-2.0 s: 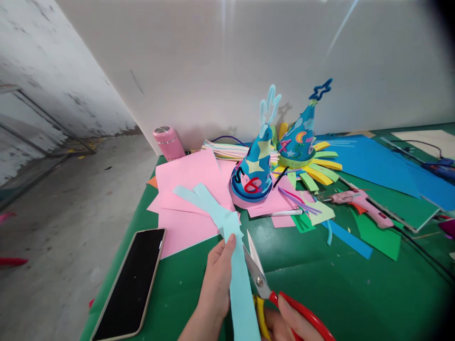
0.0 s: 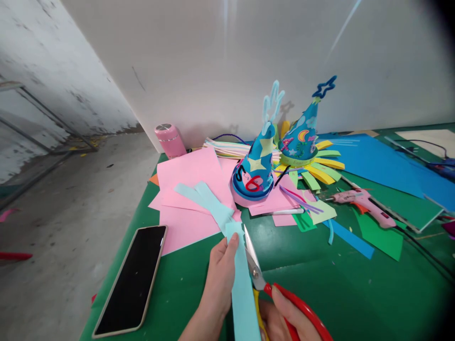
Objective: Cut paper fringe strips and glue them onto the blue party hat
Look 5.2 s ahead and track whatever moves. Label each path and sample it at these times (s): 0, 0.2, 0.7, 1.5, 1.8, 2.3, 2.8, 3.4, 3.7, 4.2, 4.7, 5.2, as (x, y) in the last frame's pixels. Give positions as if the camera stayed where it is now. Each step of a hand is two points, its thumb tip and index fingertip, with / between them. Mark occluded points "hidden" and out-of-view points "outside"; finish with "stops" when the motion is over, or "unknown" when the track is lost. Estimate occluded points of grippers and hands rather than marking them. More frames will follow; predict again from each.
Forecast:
red and yellow scissors: (259, 280) (262, 281) (263, 275) (253, 276) (254, 274) (253, 275) (256, 278) (260, 272) (259, 271) (260, 270) (265, 262) (262, 250)
left hand: (239, 234)/(240, 253) (236, 233)/(237, 253) (241, 237)/(244, 243) (234, 231)/(238, 239) (233, 232)/(239, 245) (234, 230)/(237, 243) (234, 232)/(237, 248) (243, 236)/(248, 235) (238, 234)/(241, 245) (239, 233)/(241, 249) (225, 226)/(232, 228) (230, 232)/(240, 228)
right hand: (274, 285)/(242, 310) (277, 286)/(247, 311) (275, 278)/(254, 313) (262, 277)/(245, 314) (264, 275)/(242, 307) (267, 279)/(238, 314) (267, 284)/(238, 315) (271, 274)/(263, 315) (269, 274)/(255, 305) (274, 269)/(260, 308) (248, 300)/(256, 273) (250, 267)/(251, 252)

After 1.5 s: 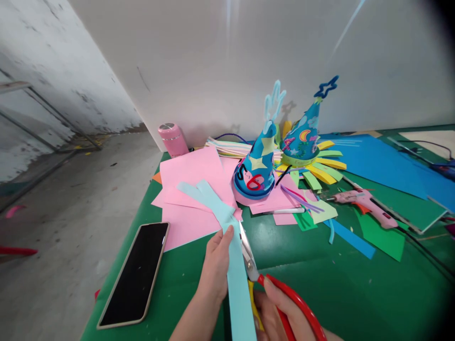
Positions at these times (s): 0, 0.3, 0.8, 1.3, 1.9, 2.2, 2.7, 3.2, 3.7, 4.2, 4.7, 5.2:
red and yellow scissors: (253, 272) (254, 270) (253, 271) (256, 274) (260, 268) (259, 267) (260, 266) (265, 258) (262, 247) (252, 223) (242, 216) (287, 234)
folded light blue paper: (238, 282) (239, 282) (239, 281) (241, 283) (243, 281) (242, 279) (240, 278) (244, 281) (247, 276) (224, 275) (215, 300) (270, 272)
narrow light blue paper strip: hidden hidden hidden hidden hidden hidden hidden hidden (266, 284) (227, 223) (225, 216) (225, 216)
left hand: (235, 228)/(239, 236) (234, 229)/(239, 242) (234, 227)/(238, 240) (235, 229)/(238, 245) (243, 233)/(249, 232) (239, 231)/(242, 242) (240, 230)/(241, 246) (226, 223)/(233, 225) (231, 229)/(241, 225) (208, 241)/(214, 236) (209, 261)/(213, 262) (264, 242)/(273, 253)
right hand: (262, 273)/(245, 308) (263, 271)/(242, 302) (266, 274)/(238, 308) (267, 279)/(238, 308) (271, 271)/(263, 309) (269, 270)/(255, 300) (274, 266)/(260, 303) (248, 295)/(256, 269) (250, 263)/(251, 249) (244, 230)/(247, 221) (245, 230)/(241, 216) (269, 251)/(277, 240)

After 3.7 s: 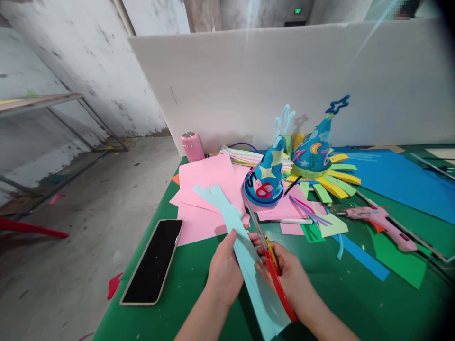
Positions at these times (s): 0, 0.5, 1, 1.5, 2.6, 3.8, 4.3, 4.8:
red and yellow scissors: (267, 251) (259, 228) (250, 220) (292, 240) (291, 239) (289, 241) (340, 276) (342, 280)
folded light blue paper: (251, 275) (230, 272) (221, 292) (273, 274) (267, 270) (265, 272) (225, 288) (258, 321)
narrow light blue paper strip: (269, 289) (235, 225) (233, 219) stops
left hand: (239, 230)/(248, 228) (218, 239)/(223, 235) (218, 256)/(222, 258) (269, 246)/(277, 257) (266, 252)/(273, 265) (268, 272)/(273, 257) (223, 299)/(227, 294) (248, 320)/(272, 314)
right hand: (255, 264)/(257, 252) (251, 233)/(254, 225) (252, 233)/(249, 219) (273, 254)/(282, 246) (276, 256)/(276, 250) (272, 257)/(276, 251) (334, 301)/(323, 279) (315, 295)/(317, 272)

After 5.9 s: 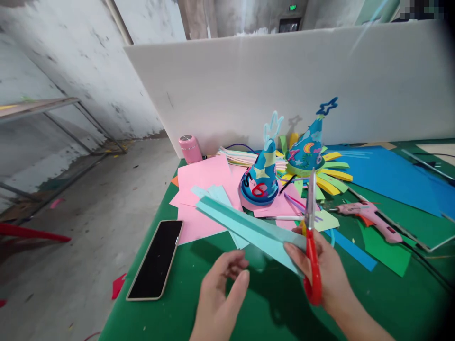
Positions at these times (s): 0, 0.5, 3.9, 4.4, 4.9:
red and yellow scissors: (310, 233) (290, 236) hidden hidden (271, 276)
folded light blue paper: (252, 232) (227, 221) (233, 203) (236, 207) (242, 213)
left hand: (243, 267)/(244, 257) (237, 221)/(237, 216) (239, 215)/(243, 218) (242, 217)/(245, 221) (245, 222)/(247, 230)
right hand: (285, 246)/(294, 233) (276, 254)/(277, 239) unknown

